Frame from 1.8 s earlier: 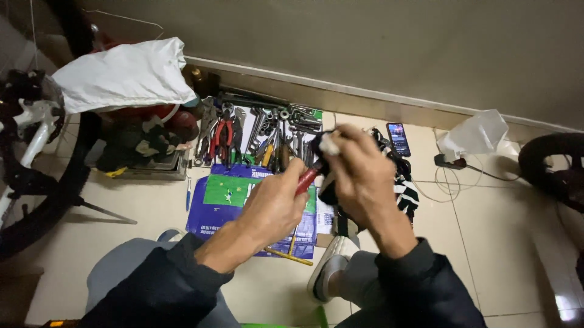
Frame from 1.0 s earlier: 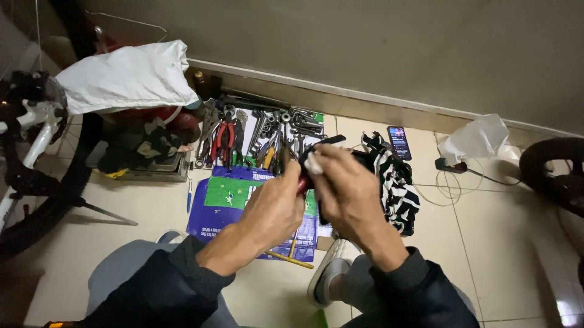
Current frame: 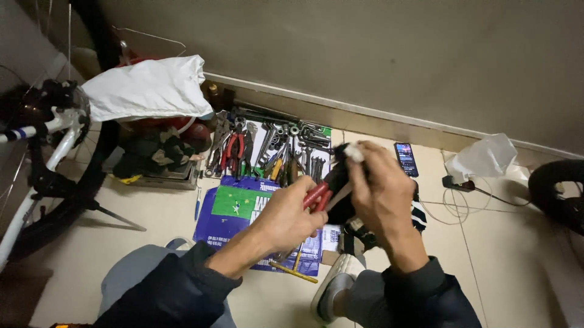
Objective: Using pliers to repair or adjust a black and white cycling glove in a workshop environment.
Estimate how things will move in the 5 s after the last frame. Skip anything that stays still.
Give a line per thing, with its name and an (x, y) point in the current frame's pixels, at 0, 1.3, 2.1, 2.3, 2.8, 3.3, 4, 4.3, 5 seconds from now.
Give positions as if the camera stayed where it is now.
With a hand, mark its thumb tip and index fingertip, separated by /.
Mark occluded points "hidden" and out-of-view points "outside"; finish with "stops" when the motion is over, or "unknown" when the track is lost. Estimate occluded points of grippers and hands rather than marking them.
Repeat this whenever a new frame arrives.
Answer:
red-handled combination pliers: (319, 193) (320, 179) (321, 184) (322, 189) (315, 191) (318, 189) (320, 190) (317, 188) (315, 185)
black and cream striped rag: (345, 178) (361, 177) (340, 183) (350, 169) (326, 173) (347, 186) (342, 186) (353, 179) (361, 177)
left hand: (326, 218)/(321, 203) (329, 203)/(318, 189) (336, 213)/(324, 194) (333, 215)/(323, 198) (324, 213)/(315, 201) (322, 208)/(314, 188) (325, 210)/(314, 190) (317, 210)/(307, 186) (322, 211)/(308, 183)
right hand: (349, 162)/(348, 156) (374, 164)/(375, 152) (343, 170)/(336, 159) (356, 164)/(349, 153) (335, 177)/(321, 169) (357, 163)/(351, 156) (348, 168)/(343, 159) (361, 164)/(360, 152) (376, 154)/(371, 146)

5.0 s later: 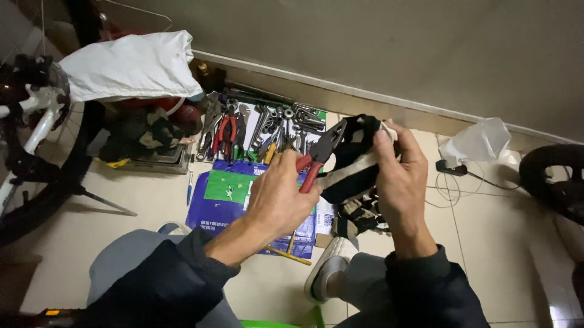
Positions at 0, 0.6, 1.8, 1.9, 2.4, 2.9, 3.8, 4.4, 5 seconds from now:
red-handled combination pliers: (310, 168) (324, 162) (304, 162) (305, 161) (312, 163) (303, 154) (300, 151) (306, 148) (306, 164)
black and cream striped rag: (358, 159) (354, 195) (323, 159) (324, 157) (328, 164) (341, 155) (317, 184) (347, 180) (336, 153)
left hand: (318, 194)/(303, 166) (324, 186)/(317, 158) (307, 168)/(307, 170) (309, 165)/(309, 167) (313, 166)/(313, 168) (307, 155)/(299, 158) (328, 167)/(312, 158) (317, 157)/(313, 163) (314, 164)/(316, 191)
right hand: (374, 135)/(369, 127) (331, 187)/(344, 177) (325, 160)/(324, 159) (324, 161)/(325, 157) (326, 170)/(327, 147) (340, 160)/(334, 148) (316, 196)/(320, 143) (353, 192)/(358, 140) (321, 149)/(342, 131)

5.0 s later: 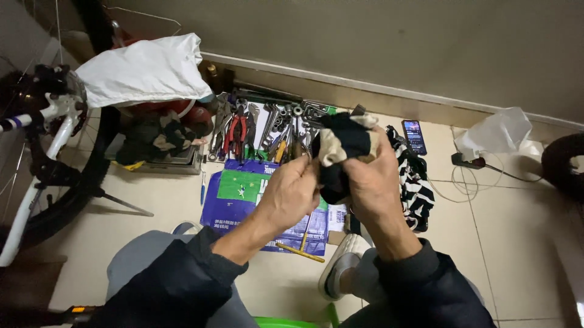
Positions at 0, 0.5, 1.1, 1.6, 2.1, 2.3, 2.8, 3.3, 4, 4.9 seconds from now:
red-handled combination pliers: (314, 162) (332, 170) (324, 172) (319, 184) (324, 175) (321, 170) (319, 183) (323, 173) (331, 177) (319, 188)
black and cream striped rag: (344, 150) (368, 137) (360, 153) (325, 161) (355, 141) (371, 140) (322, 166) (354, 137) (362, 125) (323, 161)
left hand: (322, 162)/(325, 189) (335, 196)/(328, 181) (324, 190)/(329, 187) (314, 200)/(317, 201) (319, 199)/(323, 189) (319, 194)/(322, 181) (319, 195)/(312, 194) (324, 194)/(320, 171) (348, 187)/(346, 185) (344, 192)/(335, 194)
right hand: (329, 147)/(349, 128) (364, 118)/(369, 122) (364, 132)/(372, 127) (344, 167)/(328, 141) (365, 146)/(363, 127) (374, 140)/(378, 119) (335, 165)/(325, 152) (363, 144)/(365, 124) (365, 138)/(367, 107) (334, 164)/(335, 138)

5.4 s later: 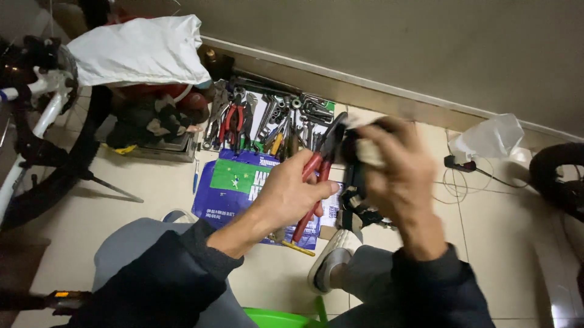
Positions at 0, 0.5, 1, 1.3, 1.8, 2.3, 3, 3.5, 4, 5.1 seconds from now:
red-handled combination pliers: (319, 166) (317, 172) (328, 168) (328, 173) (326, 166) (335, 173) (308, 137) (328, 139) (329, 138) (302, 126)
black and cream striped rag: (370, 148) (342, 154) (378, 135) (363, 140) (394, 131) (396, 134) (340, 166) (341, 166) (343, 177) (330, 177)
left hand: (333, 187)/(325, 174) (333, 195)/(330, 181) (335, 193)/(328, 176) (336, 201)/(324, 174) (328, 188)/(340, 185) (343, 185)/(350, 184) (323, 137)/(323, 152) (326, 145)/(331, 152) (324, 140)/(331, 136) (298, 115)/(304, 125)
right hand: (368, 151)/(360, 130) (340, 148)/(338, 134) (376, 136)/(373, 125) (354, 148)/(364, 123) (383, 127)/(378, 115) (388, 122)/(387, 109) (324, 175)/(334, 149) (333, 162)/(337, 150) (323, 175)/(328, 158) (313, 184)/(315, 166)

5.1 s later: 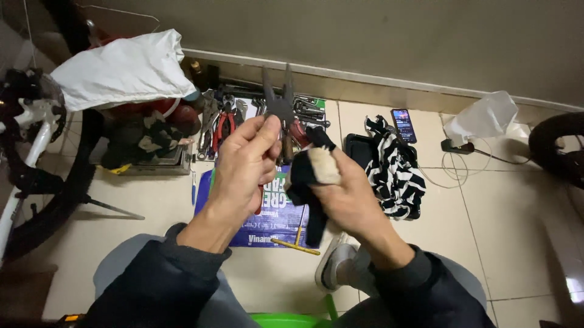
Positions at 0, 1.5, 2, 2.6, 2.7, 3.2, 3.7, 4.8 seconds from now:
red-handled combination pliers: (280, 128) (265, 111) (287, 130) (307, 129) (303, 129) (320, 134) (321, 131) (310, 122)
black and cream striped rag: (314, 176) (326, 204) (321, 176) (321, 160) (321, 165) (344, 152) (342, 171) (337, 162)
left hand: (274, 118)/(283, 126) (260, 106)/(271, 118) (285, 125)/(297, 133) (297, 135)/(307, 129) (292, 137)/(303, 135) (304, 148)/(312, 134) (298, 143)/(308, 136) (289, 137)/(300, 133)
right hand: (299, 184)/(298, 166) (315, 211)/(303, 199) (315, 145)/(299, 131) (306, 162)/(319, 139) (303, 169)/(316, 146) (333, 146)/(341, 141) (322, 174)/(330, 165) (316, 167)/(322, 154)

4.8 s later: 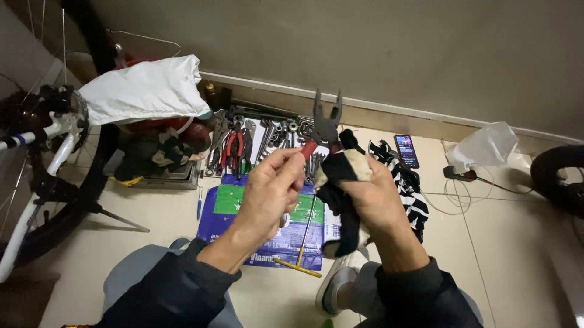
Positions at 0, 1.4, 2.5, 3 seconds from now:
red-handled combination pliers: (318, 144) (313, 154) (320, 165) (317, 163)
black and cream striped rag: (343, 182) (368, 166) (386, 158) (329, 199)
left hand: (299, 157)/(309, 154) (298, 159)/(307, 157) (322, 195)/(321, 185) (309, 204)/(319, 182)
right hand: (323, 186)/(329, 174) (353, 166)/(351, 144) (381, 161)/(395, 136) (326, 204)/(326, 186)

